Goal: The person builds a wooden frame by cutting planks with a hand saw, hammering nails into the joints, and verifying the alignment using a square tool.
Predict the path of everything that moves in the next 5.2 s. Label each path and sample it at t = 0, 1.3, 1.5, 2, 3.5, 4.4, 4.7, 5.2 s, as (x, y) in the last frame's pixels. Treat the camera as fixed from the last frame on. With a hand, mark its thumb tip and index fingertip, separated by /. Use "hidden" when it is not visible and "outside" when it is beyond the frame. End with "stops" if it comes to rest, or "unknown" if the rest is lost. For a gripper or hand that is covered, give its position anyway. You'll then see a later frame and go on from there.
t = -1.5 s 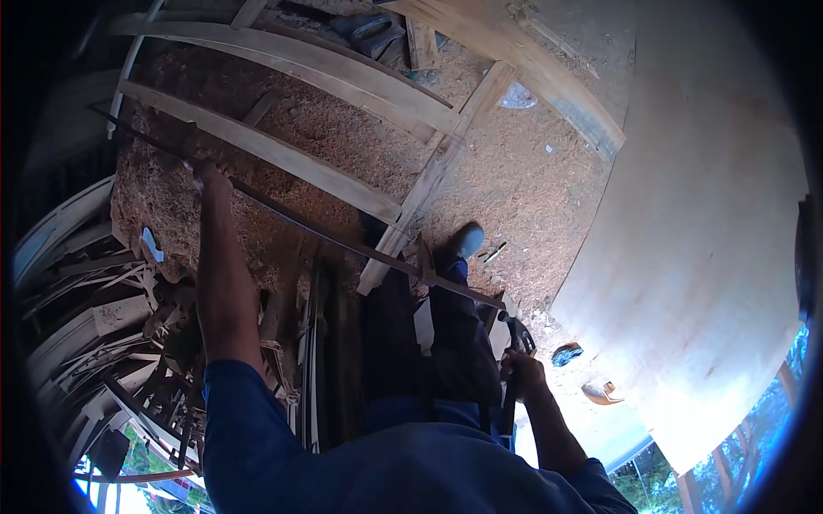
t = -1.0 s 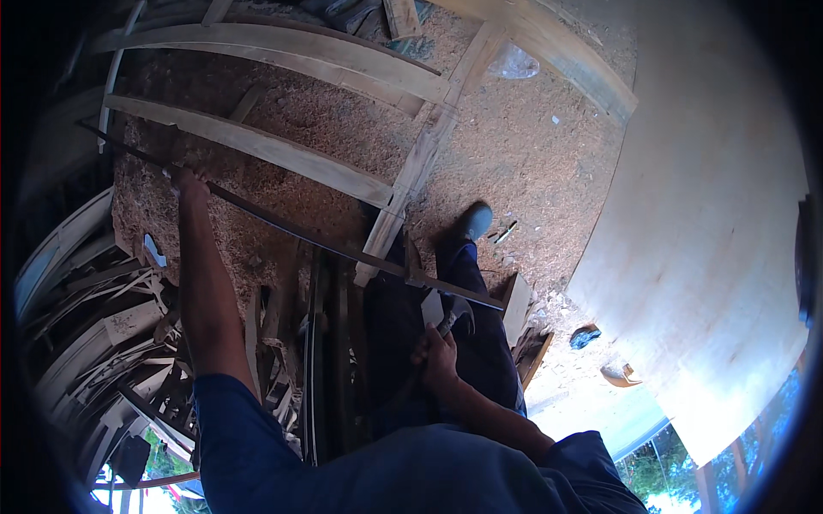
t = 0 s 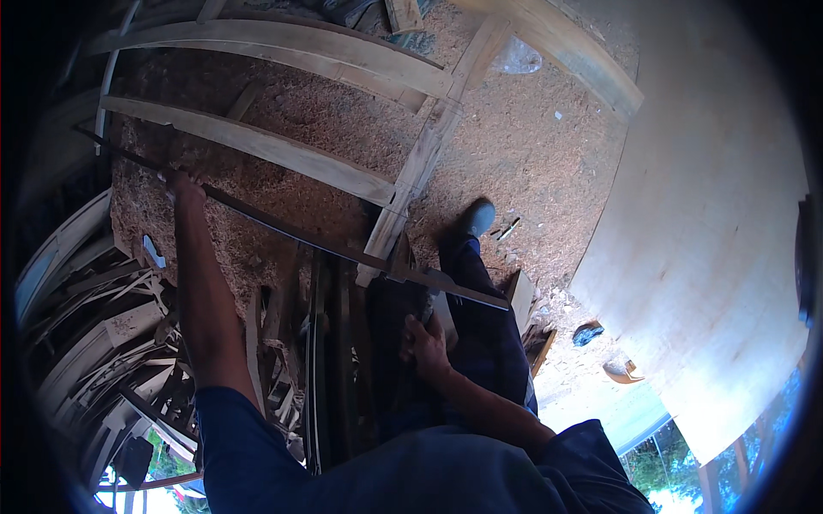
claw hammer: (424, 315) (459, 321) (426, 310) (439, 314) (432, 314) (574, 163) (569, 40) (569, 47)
long metal bar clamp: (289, 231) (299, 228) (293, 230) (287, 231) (308, 216) (238, 202) (240, 204) (251, 212)
left hand: (162, 168)/(182, 168) (170, 161)/(187, 164) (166, 164)/(182, 165) (161, 165)/(180, 165) (169, 163)/(186, 160) (325, 206)/(324, 213) (348, 227)/(336, 227) (375, 196)/(339, 194)
right hand: (408, 319)/(415, 322) (441, 315)/(438, 321) (422, 309)/(421, 314) (429, 313)/(433, 316) (421, 312)/(429, 313) (556, 158)/(564, 137) (562, 44)/(567, 31) (548, 24)/(552, 12)

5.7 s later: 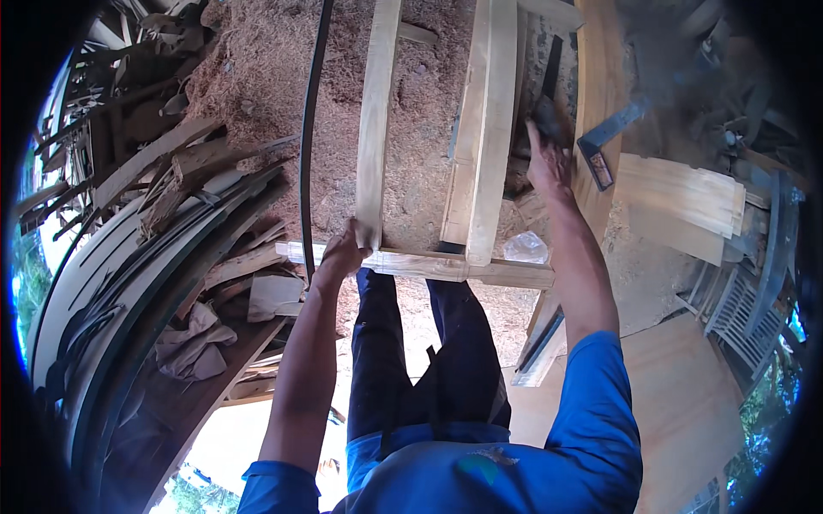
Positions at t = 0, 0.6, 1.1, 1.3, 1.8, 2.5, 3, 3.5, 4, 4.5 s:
hand saw with wooden handle: (545, 109) (422, 256) (316, 304) (318, 303) (318, 288) (319, 272) (329, 263) (334, 249) (340, 251) (335, 279)
left hand: (369, 253)/(351, 221) (290, 214)/(288, 199) (352, 258)/(350, 247) (348, 256)/(348, 248) (354, 260)/(348, 253) (353, 260)/(344, 251) (354, 264)/(346, 254) (350, 261)/(342, 254) (349, 266)/(339, 257) (358, 270)/(347, 259)
right hand: (538, 156)/(533, 121) (438, 329)/(441, 314) (343, 363)/(358, 319) (342, 362)/(358, 317) (340, 337)/(355, 296) (337, 317)/(350, 280) (342, 314)/(356, 271) (346, 301)/(359, 264) (348, 297)/(364, 266) (353, 346)/(362, 291)

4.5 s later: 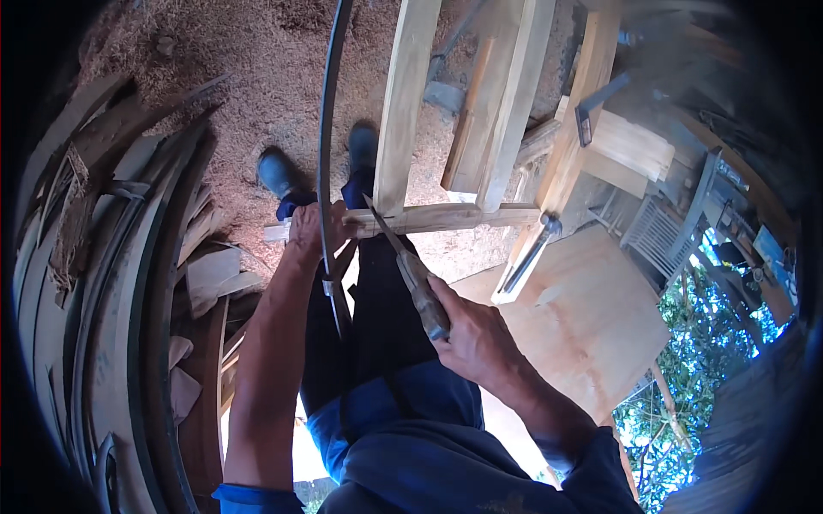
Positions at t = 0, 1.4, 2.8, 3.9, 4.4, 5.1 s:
hand saw with wooden handle: (409, 266) (462, 266) (430, 234) (424, 237) (426, 253) (461, 291)
right hand: (432, 329)/(429, 269) (472, 299)/(474, 298) (434, 253)/(442, 252) (427, 247)/(436, 249) (432, 274)/(440, 277) (475, 323)/(479, 325)

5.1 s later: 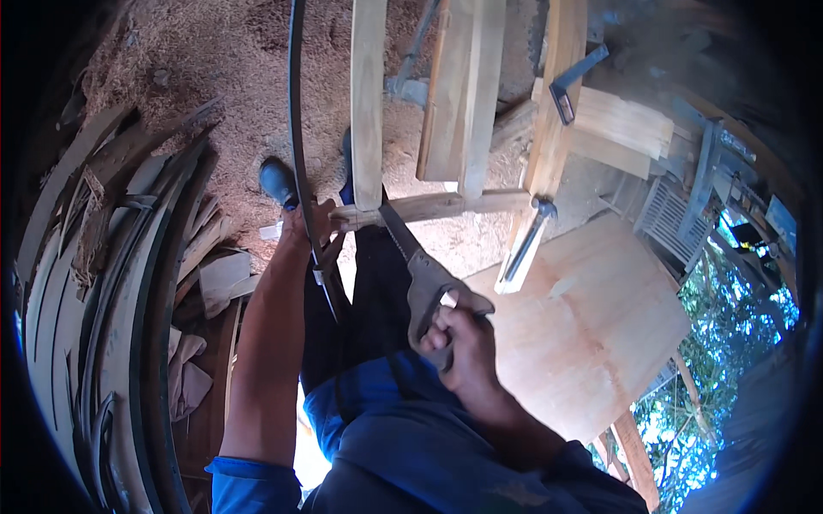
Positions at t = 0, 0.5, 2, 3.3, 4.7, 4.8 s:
claw hammer: (527, 239) (527, 239) (497, 339) (357, 344) (451, 355) (464, 345)
hand saw with wooden handle: (422, 270) (520, 85) (501, 53) stops
long metal bar clamp: (294, 116) (294, 116) (299, 91) (313, 104) (365, 111) (365, 111)
left hand: (344, 230)/(331, 215) (350, 225)/(335, 209) (340, 43)/(337, 67) (334, 30)/(330, 51) (330, 137)/(318, 146) (329, 148)/(314, 149)
right hand: (441, 303)/(445, 304) (495, 137)/(541, 98) (467, 336)/(457, 334) (323, 318)/(317, 323) (411, 334)/(409, 323) (422, 320)/(423, 312)

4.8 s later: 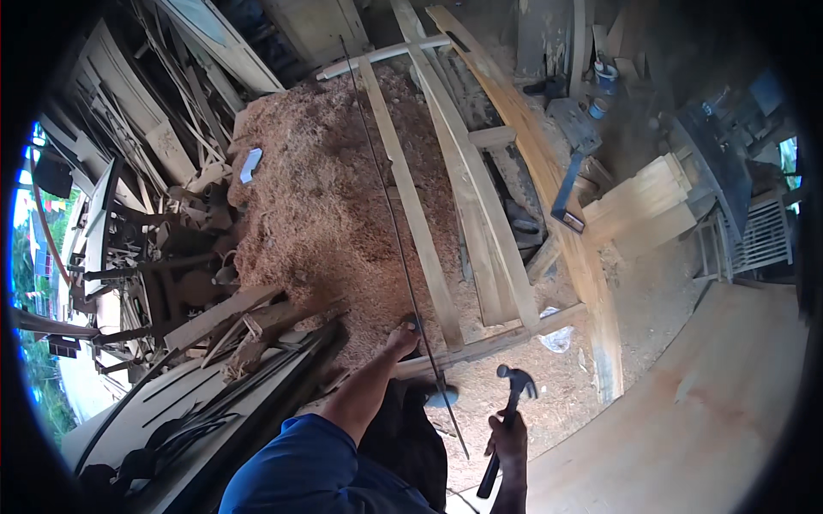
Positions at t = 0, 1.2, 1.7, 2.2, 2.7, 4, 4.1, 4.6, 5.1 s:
claw hammer: (505, 421) (596, 333) stops
hand saw with wooden handle: (511, 208) (511, 208) (517, 219) (516, 230) (558, 264) (442, 362) (442, 365) (436, 354) (434, 356)
left hand: (413, 320)/(406, 324) (450, 355)/(443, 337) (450, 350)/(450, 343) (438, 355)/(439, 351) (444, 358)/(438, 356) (449, 362)/(440, 360) (449, 362)/(441, 360) (443, 366)/(435, 362) (440, 369)/(437, 360)
right hand: (483, 420)/(488, 416) (548, 284)/(551, 265) (532, 243)/(523, 227) (520, 229)/(523, 214) (555, 302)/(562, 290) (468, 397)/(467, 365) (467, 396)/(465, 363) (452, 381)/(454, 354) (449, 387)/(454, 355)

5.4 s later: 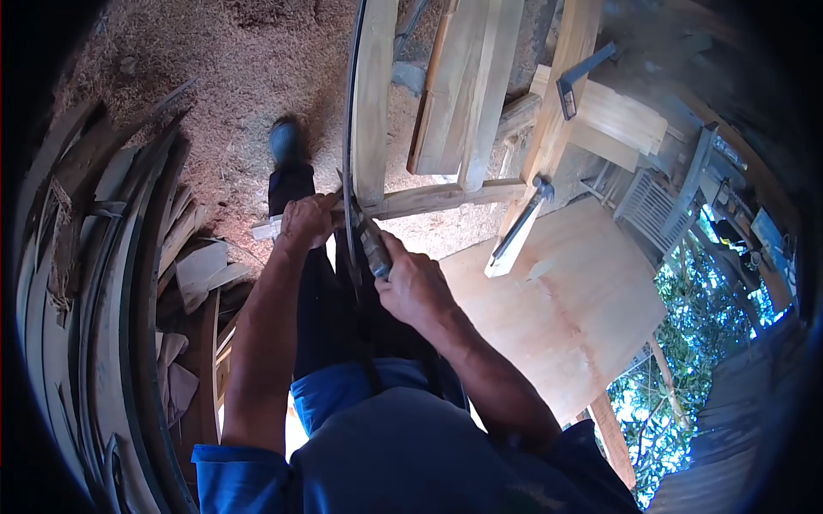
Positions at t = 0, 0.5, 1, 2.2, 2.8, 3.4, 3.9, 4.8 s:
hand saw with wooden handle: (368, 234) (373, 248) (376, 250) (368, 237) (505, 313) (439, 266) (445, 269) (526, 118)
left hand: (346, 214)/(336, 201) (337, 214)/(333, 206) (334, 214)/(332, 204) (343, 219)/(329, 208) (342, 218)/(329, 205) (364, 191)/(361, 187) (356, 191)/(340, 194) (364, 193)/(357, 184)
right hand: (379, 284)/(387, 233) (389, 296)/(398, 240) (393, 302)/(397, 249) (390, 306)/(397, 250) (502, 381)/(510, 351) (443, 316)/(434, 326) (456, 317)/(446, 298) (503, 177)/(536, 141)

